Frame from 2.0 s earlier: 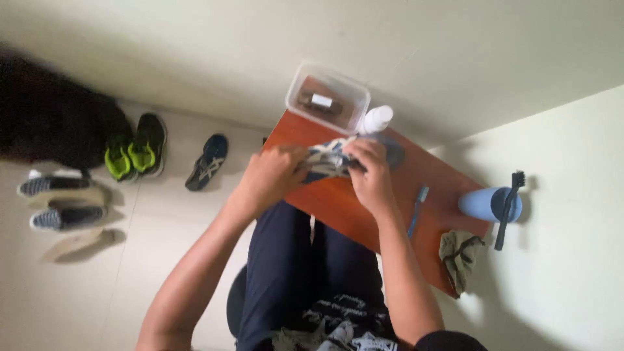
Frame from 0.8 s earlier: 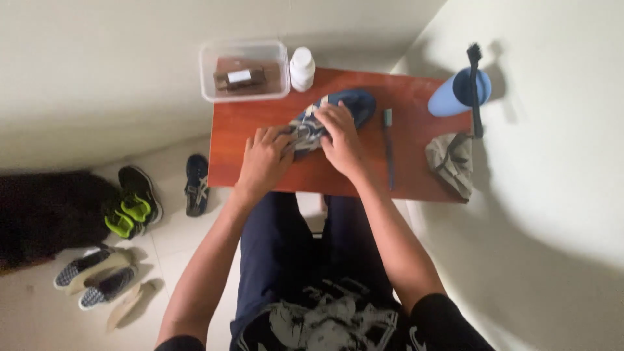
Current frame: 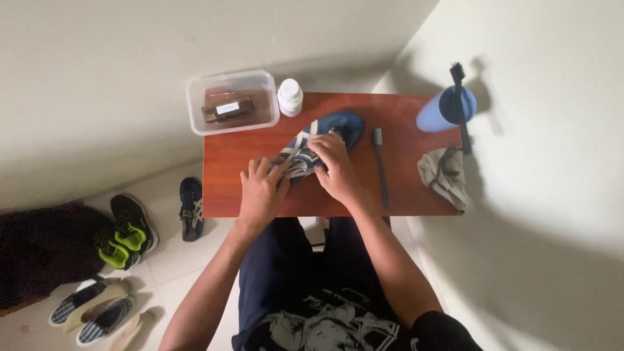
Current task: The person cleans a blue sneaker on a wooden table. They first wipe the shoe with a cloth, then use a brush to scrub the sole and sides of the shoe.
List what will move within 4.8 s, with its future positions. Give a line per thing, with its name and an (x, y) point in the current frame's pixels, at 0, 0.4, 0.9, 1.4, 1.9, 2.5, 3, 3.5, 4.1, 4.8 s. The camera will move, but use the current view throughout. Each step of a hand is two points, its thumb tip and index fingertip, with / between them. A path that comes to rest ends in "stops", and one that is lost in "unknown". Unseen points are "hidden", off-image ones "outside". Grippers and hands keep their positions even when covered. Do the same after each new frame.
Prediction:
blue sneaker with white stripes: (314, 146) (314, 147) (315, 152) (314, 140) (315, 129) (315, 138) (319, 138) (319, 143) (313, 144) (319, 151)
left hand: (288, 175)/(286, 169) (287, 174)/(289, 170) (291, 181)/(288, 170) (288, 171)/(287, 159) (287, 169)/(287, 154) (286, 165)/(287, 154) (289, 164)/(283, 150) (287, 158)/(285, 150) (291, 143)/(286, 143) (299, 171)/(285, 164)
right hand: (317, 162)/(307, 144) (314, 162)/(305, 152) (318, 164)/(309, 144) (319, 154)/(310, 130) (325, 150)/(312, 121) (327, 152)/(312, 134) (330, 150)/(319, 139) (330, 152)/(318, 140) (310, 136)/(317, 131) (298, 150)/(311, 152)

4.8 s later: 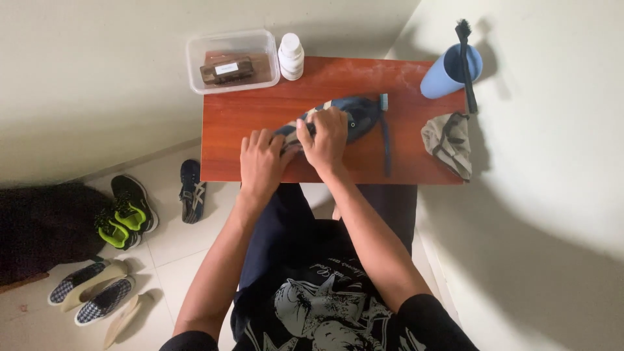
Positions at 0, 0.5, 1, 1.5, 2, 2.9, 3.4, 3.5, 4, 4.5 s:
blue sneaker with white stripes: (317, 125) (324, 128) (321, 135) (322, 136) (323, 132) (330, 135) (332, 134) (331, 134) (336, 129) (353, 132)
left hand: (297, 149)/(281, 141) (301, 157)/(287, 167) (302, 156)/(292, 148) (290, 139)/(295, 132) (297, 153)/(291, 143) (322, 163)/(303, 150) (327, 158)/(316, 137) (330, 171)/(309, 133) (319, 193)/(321, 155) (360, 195)/(354, 189)
right hand: (294, 121)/(308, 125) (303, 122)/(310, 138) (324, 148)/(333, 154) (315, 158)/(323, 170) (322, 158)/(330, 172) (332, 159)/(341, 167) (344, 163)/(350, 165) (342, 162)/(348, 156) (334, 168)/(344, 149) (353, 165)/(373, 148)

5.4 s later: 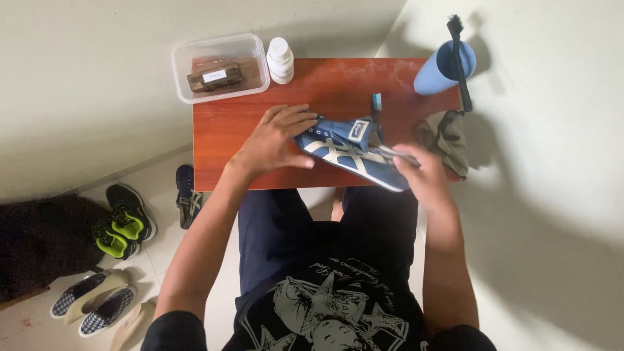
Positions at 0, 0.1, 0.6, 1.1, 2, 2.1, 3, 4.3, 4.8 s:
blue sneaker with white stripes: (346, 148) (341, 145) (320, 144) (319, 133) (322, 133) (323, 133) (320, 129) (340, 117) (311, 124)
left hand: (317, 172)/(318, 122) (303, 165)/(305, 124) (283, 162)/(282, 129) (279, 147)/(267, 106) (274, 139)/(261, 112) (273, 137)/(259, 113) (283, 144)/(259, 112) (345, 140)/(305, 114) (309, 131)/(272, 122)
right hand: (391, 159)/(391, 151) (384, 150)/(384, 140) (365, 138)/(367, 127) (360, 157)/(368, 133) (370, 141)/(388, 111) (371, 138)/(384, 110) (366, 148)/(380, 113) (339, 159)/(390, 111) (347, 160)/(382, 120)

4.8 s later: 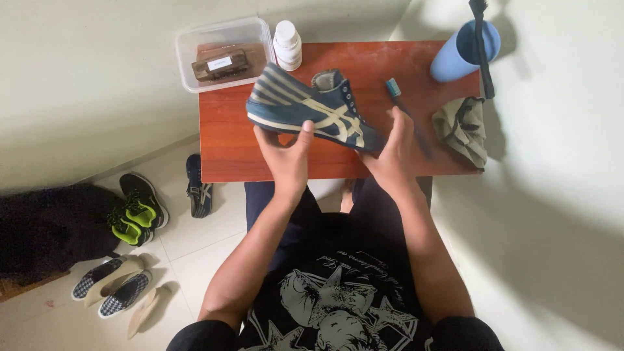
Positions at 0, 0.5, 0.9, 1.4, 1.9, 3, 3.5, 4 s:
blue sneaker with white stripes: (317, 112) (309, 121) (306, 132) (323, 137) (334, 130) (318, 83) (327, 88) (356, 119)
left hand: (314, 120)/(275, 110) (282, 129)/(249, 121) (274, 142)/(240, 124) (275, 152)/(238, 128) (288, 148)/(271, 141) (251, 144)/(227, 124) (266, 146)/(242, 130) (320, 177)/(303, 167)
right hand: (354, 149)/(392, 107) (359, 149)/(380, 107) (359, 156)/(374, 115) (377, 142)/(403, 135) (380, 115)/(396, 98) (283, 156)/(324, 120) (279, 196)/(279, 180) (356, 129)/(386, 122)

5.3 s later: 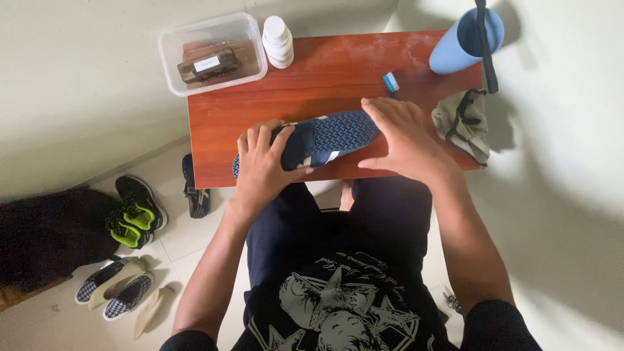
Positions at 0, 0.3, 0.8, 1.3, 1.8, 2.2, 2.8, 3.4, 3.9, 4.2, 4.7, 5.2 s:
wooden shoe brush with white label: (208, 66) (208, 66) (208, 66) (205, 58) (204, 42) (190, 33) (181, 26) (167, 20) (172, 24) (167, 25) (174, 30) (179, 30)
left hand: (314, 173)/(292, 128) (317, 157)/(305, 124) (335, 151)/(320, 131) (318, 144)/(310, 118) (312, 149)/(300, 127) (291, 140)/(279, 117) (199, 56)/(168, 19) (173, 36)/(147, 7) (174, 44)/(158, 23) (172, 46)/(157, 19) (182, 54)/(169, 22) (187, 59)/(166, 13)
right hand: (362, 164)/(362, 99) (359, 148)/(355, 111) (330, 126)/(323, 89) (224, 59)/(204, 40) (223, 45)/(209, 26) (210, 36)/(190, 12) (194, 38)/(168, 2) (197, 35)/(198, 43) (197, 37)/(211, 42) (183, 55)/(181, 18) (170, 34)/(180, 20) (177, 20)/outside

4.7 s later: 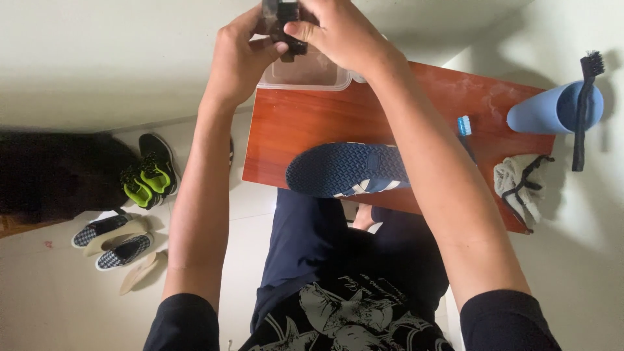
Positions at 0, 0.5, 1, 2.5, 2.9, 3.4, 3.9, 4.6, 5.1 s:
wooden shoe brush with white label: (285, 26) (296, 29) (437, 114) (471, 182) (452, 168) (448, 171) (435, 182) (437, 188) (431, 195)
left hand: (283, 50)/(285, 18) (287, 56)/(290, 10) (423, 109)/(448, 89) (403, 180)/(421, 166) (408, 180)/(420, 166) stops
right hand: (281, 30)/(291, 17) (304, 23)/outside (434, 122)/(448, 84) (450, 195)/(481, 183) (432, 176)/(463, 166) (428, 179)/(457, 168) (418, 192)/(445, 181) (419, 194)/(447, 184) (414, 202)/(442, 192)

